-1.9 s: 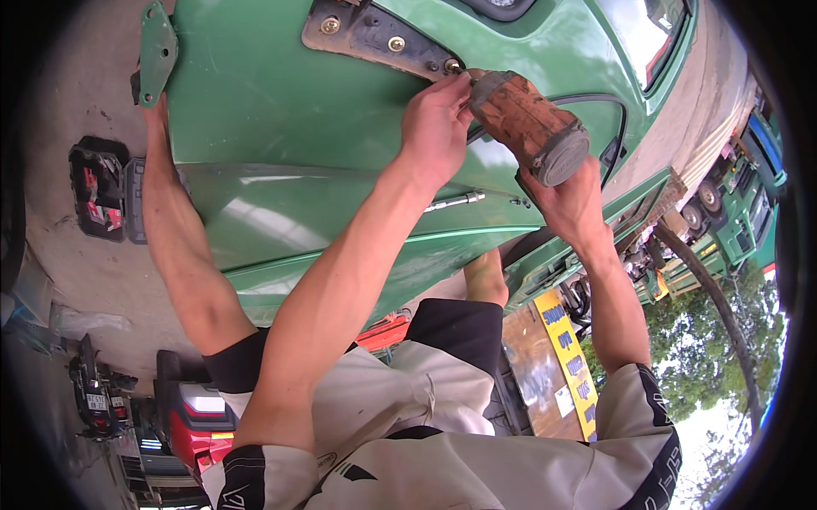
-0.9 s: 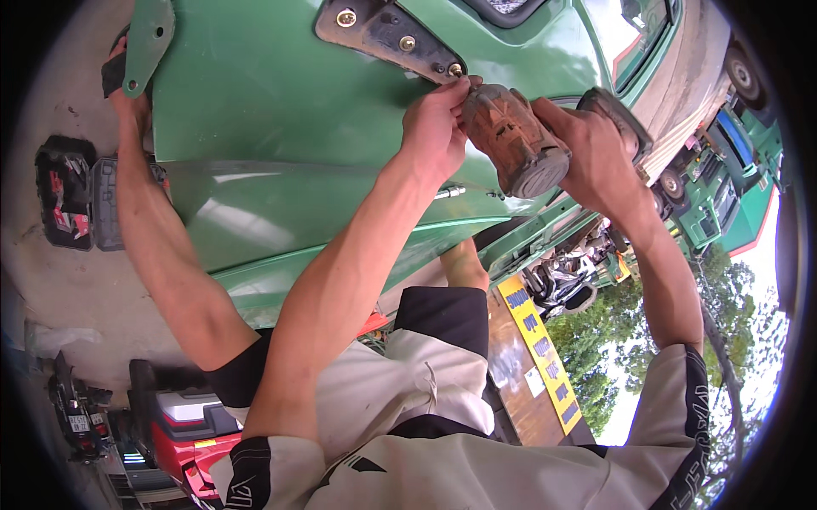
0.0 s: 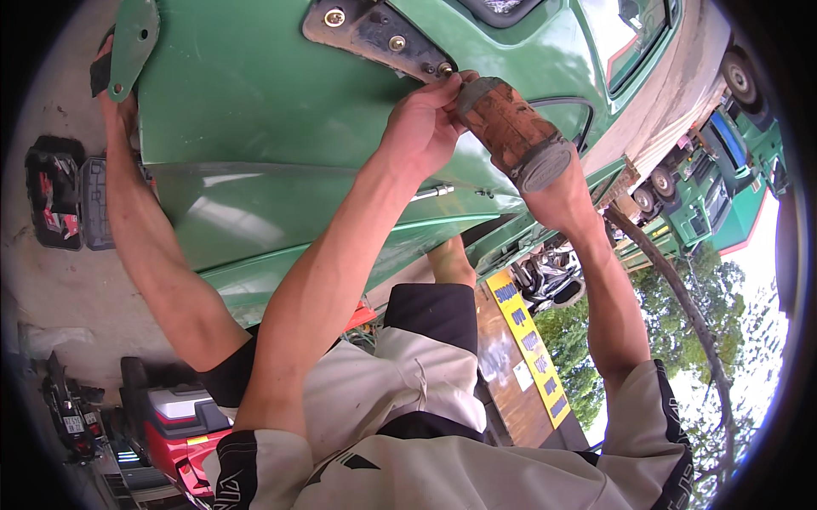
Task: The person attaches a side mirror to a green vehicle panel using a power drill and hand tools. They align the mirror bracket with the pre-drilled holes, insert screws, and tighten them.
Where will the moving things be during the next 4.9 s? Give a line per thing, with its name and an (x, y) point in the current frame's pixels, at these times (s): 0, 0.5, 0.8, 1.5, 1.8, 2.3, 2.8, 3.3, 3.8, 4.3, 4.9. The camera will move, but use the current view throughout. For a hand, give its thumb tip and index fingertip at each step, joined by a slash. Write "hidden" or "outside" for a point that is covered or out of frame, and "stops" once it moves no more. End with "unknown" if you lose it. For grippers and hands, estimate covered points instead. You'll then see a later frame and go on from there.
orange cordless impact driver: (516, 134) (509, 128) (510, 138) (465, 88) (454, 74) (459, 73) (461, 69) (432, 61) (449, 64) (442, 64) (443, 59)
left hand: (448, 73)/(472, 75) (444, 72)/(466, 72) (450, 77)/(469, 77) (353, 26)/(382, 14) (349, 19)/(380, 9) (355, 19)/(382, 9) (358, 16)/(382, 8) (352, 36)/(387, 12) (353, 29)/(382, 16) stops
right hand: (501, 161)/(501, 138) (498, 162)/(497, 128) (499, 171)/(502, 140) (428, 130)/(441, 104) (430, 117)/(441, 75) (439, 120)/(447, 70) (444, 118)/(452, 69) (485, 78)/(468, 46) (436, 114)/(444, 68) (449, 114)/(438, 69) (444, 115)/(432, 70)

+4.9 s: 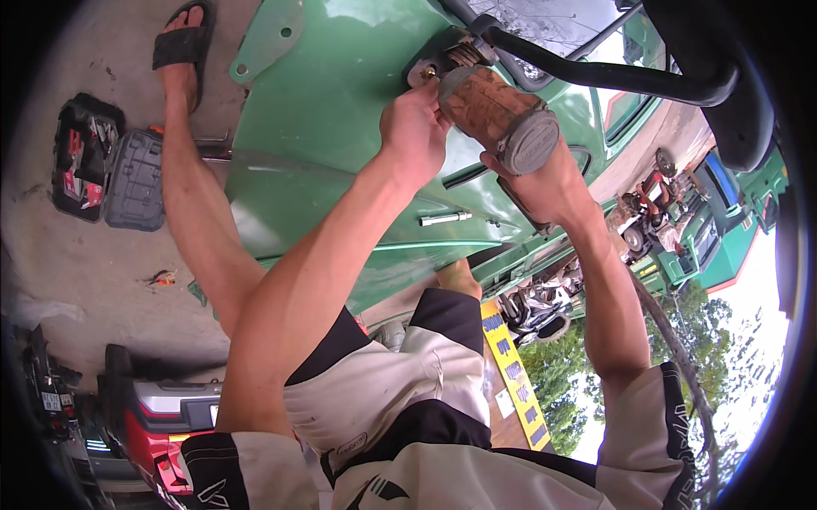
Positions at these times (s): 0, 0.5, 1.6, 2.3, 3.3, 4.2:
orange cordless impact driver: (500, 122) (459, 150) (529, 183) (547, 198) stops
bunch of small dark screws: (493, 222) (493, 222) (493, 222) (496, 220) (587, 337) (611, 382)
left hand: (434, 78)/(450, 72) (411, 96)/(442, 102) (478, 221)/(483, 214) (485, 220)/(485, 214) (590, 312)/(571, 330) (617, 363)/(590, 368)
right hand: (491, 161)/(485, 125) (483, 173)/(485, 146) (522, 186)/(532, 169) (494, 228)/(497, 226) (593, 354)/(599, 337) (608, 404)/(602, 388)

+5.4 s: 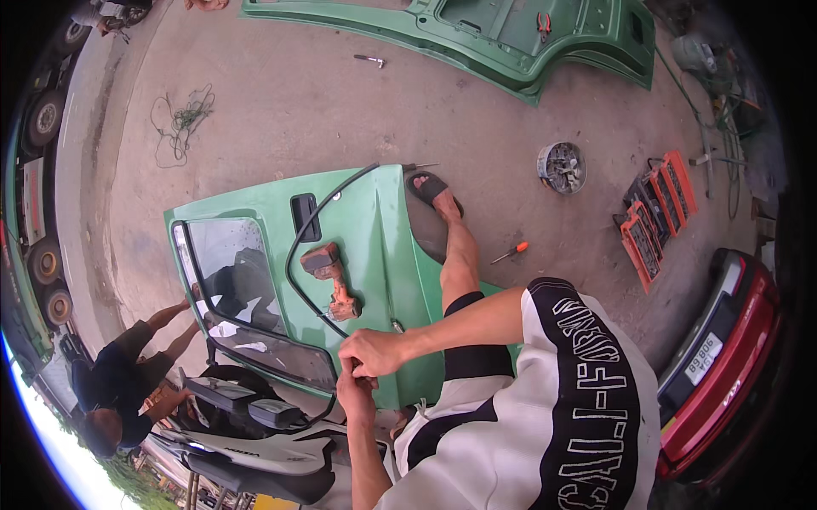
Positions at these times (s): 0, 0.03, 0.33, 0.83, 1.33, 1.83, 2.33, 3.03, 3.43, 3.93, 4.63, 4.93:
bunch of small dark screws: (378, 349) (379, 345) (399, 299) (473, 334) (551, 368) (531, 441) (464, 449) (447, 452) (444, 438) (441, 425) (405, 470) (410, 425)
left hand: (346, 356)/(365, 357) (346, 353)/(364, 353) (394, 305)/(414, 309) (392, 278)/(416, 258) (526, 376)/(546, 356) (515, 433)/(516, 430) (454, 442)/(446, 433) (419, 440)/(420, 424) (429, 405)/(454, 407) (414, 439)/(422, 407) (402, 475)/(378, 446) (408, 429)/(397, 409)
right hand: (361, 376)/(357, 371) (361, 375)/(356, 370) (410, 313)/(409, 302) (415, 281)/(409, 271) (538, 372)/(524, 368) (535, 449)/(524, 439) (480, 456)/(474, 442) (465, 459)/(453, 461) (471, 413)/(468, 408) (483, 209)/(487, 207) (462, 258)/(467, 251) (448, 257)/(455, 249)

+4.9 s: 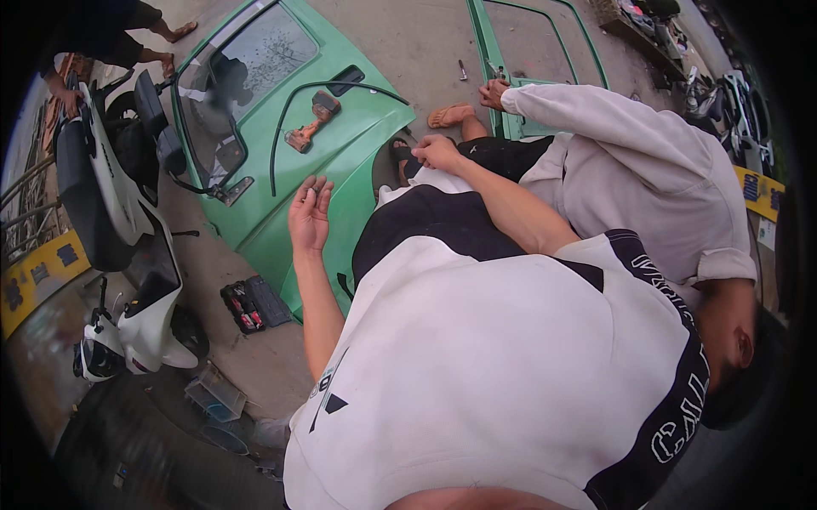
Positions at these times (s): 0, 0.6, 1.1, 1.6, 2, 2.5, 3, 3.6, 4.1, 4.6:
orange cordless impact driver: (313, 125) (313, 125) (313, 125) (313, 125) (313, 125) (313, 125) (320, 140) outside outside outside
ratchet wrench with red and black handle: (462, 70) (462, 70) (462, 70) (458, 72) (418, 26) (368, 55) (362, 29) (356, 4) outside outside
bunch of small dark screws: (315, 190) (336, 169) (417, 85) (424, 56) hidden hidden hidden hidden hidden hidden
left hand: (312, 191)/(316, 177) (337, 160)/(341, 158) (420, 84)/(422, 89) (430, 55)/(434, 58) (406, 8)/(415, 10) (362, 60)/(371, 51) (375, 27)/(384, 18) (350, 10)/(355, 5) outside outside
right hand: (413, 150)/(417, 153) (445, 84)/(446, 87) (460, 90)/(466, 93) (461, 86)/(464, 87) (430, 36)/(426, 38) (337, 47)/(330, 51) (326, 146)/(314, 142) outside outside outside

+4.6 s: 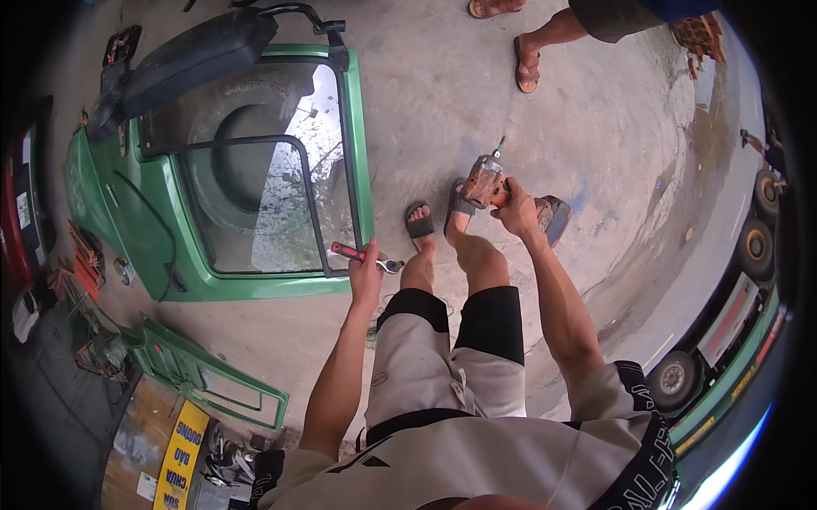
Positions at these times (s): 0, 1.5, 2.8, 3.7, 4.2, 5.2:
orange cordless impact driver: (506, 195) (424, 64) stops
ratchet wrench with red and black handle: (365, 258) hidden (396, 94) stops
bunch of small dark screws: hidden (378, 99) hidden hidden hidden (356, 71)
single dark screw: hidden hidden (370, 49) (355, 49) (350, 56) (354, 50)
left hand: (371, 239)/(377, 262) (370, 98)/(373, 89) (395, 92)/(398, 91) (356, 75)/(332, 54) (355, 74)/(333, 53) (324, 67)/(349, 57)
right hand: (493, 212)/(505, 185) (383, 96)/(375, 92) (376, 50)/(372, 44) (359, 51)/(356, 45) (361, 57)/(352, 52) (369, 76)/(364, 66)

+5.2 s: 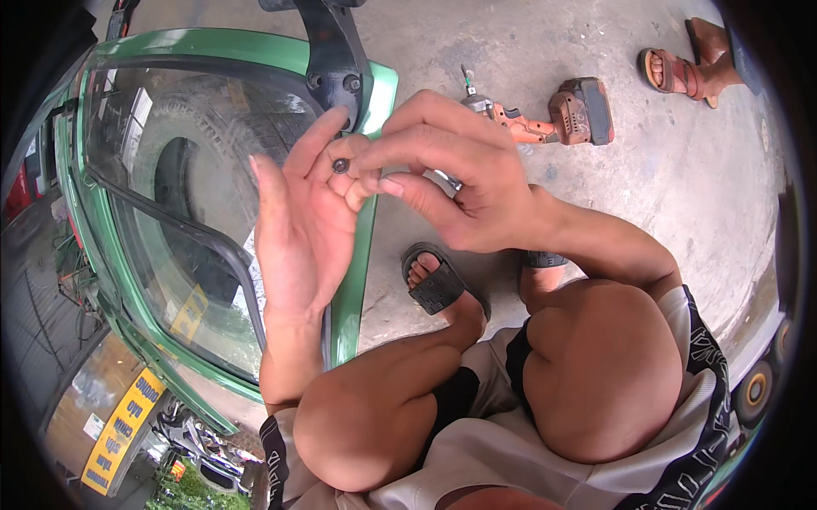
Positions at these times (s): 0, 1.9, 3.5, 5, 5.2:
left hand: (219, 156)/(336, 104) (310, 118)/(300, 74) (340, 114)/(322, 94) (350, 107)/(331, 89) (353, 106)/(333, 88)
right hand: (380, 194)/(367, 159) (335, 82)/(321, 73) (334, 96)/(316, 83) (340, 97)/(333, 76) (341, 98)/(333, 75)

